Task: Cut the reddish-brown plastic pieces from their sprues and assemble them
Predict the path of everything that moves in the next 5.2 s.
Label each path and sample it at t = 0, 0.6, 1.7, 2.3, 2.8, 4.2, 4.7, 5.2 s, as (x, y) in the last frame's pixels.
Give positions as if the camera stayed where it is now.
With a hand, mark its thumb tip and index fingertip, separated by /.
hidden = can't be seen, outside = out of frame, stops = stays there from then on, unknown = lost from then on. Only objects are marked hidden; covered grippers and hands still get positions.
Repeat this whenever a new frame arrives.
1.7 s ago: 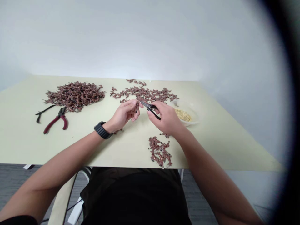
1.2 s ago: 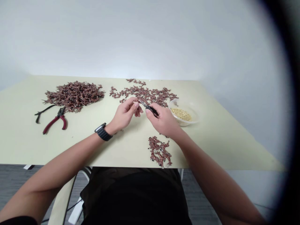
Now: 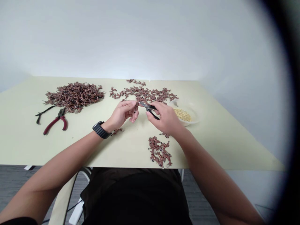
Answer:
reddish-brown plastic piece: (137, 106) (138, 104) (136, 108) (139, 103) (137, 107) (139, 106) (139, 101) (138, 106)
left hand: (137, 102)/(138, 110) (139, 109)/(141, 107) (138, 104)/(135, 116) (140, 110)/(142, 107) (137, 102)/(138, 112) (140, 104)/(141, 113) (138, 106)/(141, 103) (138, 103)/(140, 113)
right hand: (148, 113)/(148, 110) (148, 109)/(150, 119) (149, 114)/(150, 112) (150, 107)/(150, 117) (149, 114)/(149, 109) (148, 113)/(150, 113) (149, 108)/(150, 118) (148, 113)/(148, 108)

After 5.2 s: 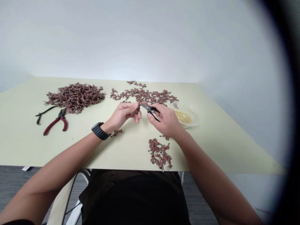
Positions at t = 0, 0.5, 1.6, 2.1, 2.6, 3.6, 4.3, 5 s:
left hand: (139, 105)/(140, 115) (141, 107)/(142, 114) (140, 110)/(141, 114) (139, 111)/(136, 118) (139, 111)/(135, 118) (138, 105)/(140, 107) (141, 109)/(142, 102) (140, 105)/(142, 108)
right hand: (149, 115)/(149, 110) (147, 113)/(148, 116) (150, 118)/(148, 111) (149, 120)/(147, 113) (149, 121)/(147, 113) (149, 115)/(151, 114) (150, 111)/(149, 118) (152, 116)/(152, 111)

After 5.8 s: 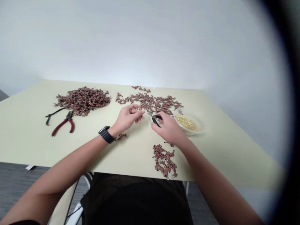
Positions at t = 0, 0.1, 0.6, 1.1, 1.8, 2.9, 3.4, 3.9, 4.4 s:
black-handled pliers: (155, 119) (152, 125) (152, 126) (156, 129) stops
reddish-brown plastic piece: (141, 112) (134, 112) (132, 109) stops
reddish-brown plastic piece: (121, 136) (121, 136) (121, 136) (121, 136) (124, 131) (148, 116) stops
reddish-brown plastic piece: hidden hidden hidden (100, 96) (110, 109) stops
left hand: (145, 111)/(143, 109) (138, 107)/(135, 104) (91, 98)/(89, 95) (105, 95)/(101, 96) (127, 131)/(129, 130) (150, 120)/(154, 118) (151, 118)/(149, 123) (151, 120)/(151, 125) (147, 122)/(148, 124)
right hand: (153, 124)/(156, 119) (153, 128)/(154, 122) (152, 128)/(152, 123) (185, 109)/(179, 107) (185, 120)/(184, 122) (152, 115)/(153, 121) (152, 116)/(151, 117) (152, 117)/(151, 119) (149, 117)/(149, 120)

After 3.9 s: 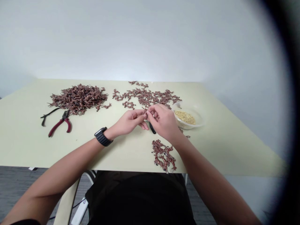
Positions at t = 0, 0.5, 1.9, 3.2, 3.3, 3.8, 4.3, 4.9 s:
left hand: (149, 115)/(149, 121) (145, 118)/(146, 120) (147, 117)/(145, 124) (146, 115)/(145, 120) (146, 111)/(148, 117) (150, 112)/(154, 115) (150, 113)/(154, 114) (148, 114)/(149, 110)
right hand: (150, 112)/(149, 114) (147, 113)/(147, 115) (148, 114)/(145, 110) (181, 107)/(180, 109) (172, 104)/(171, 105) (154, 111)/(154, 112) (154, 113)/(152, 113) (151, 112)/(152, 114)

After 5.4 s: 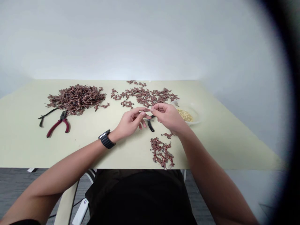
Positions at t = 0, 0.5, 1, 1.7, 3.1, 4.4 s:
right hand: (150, 109)/(151, 113) (147, 112)/(146, 113) stops

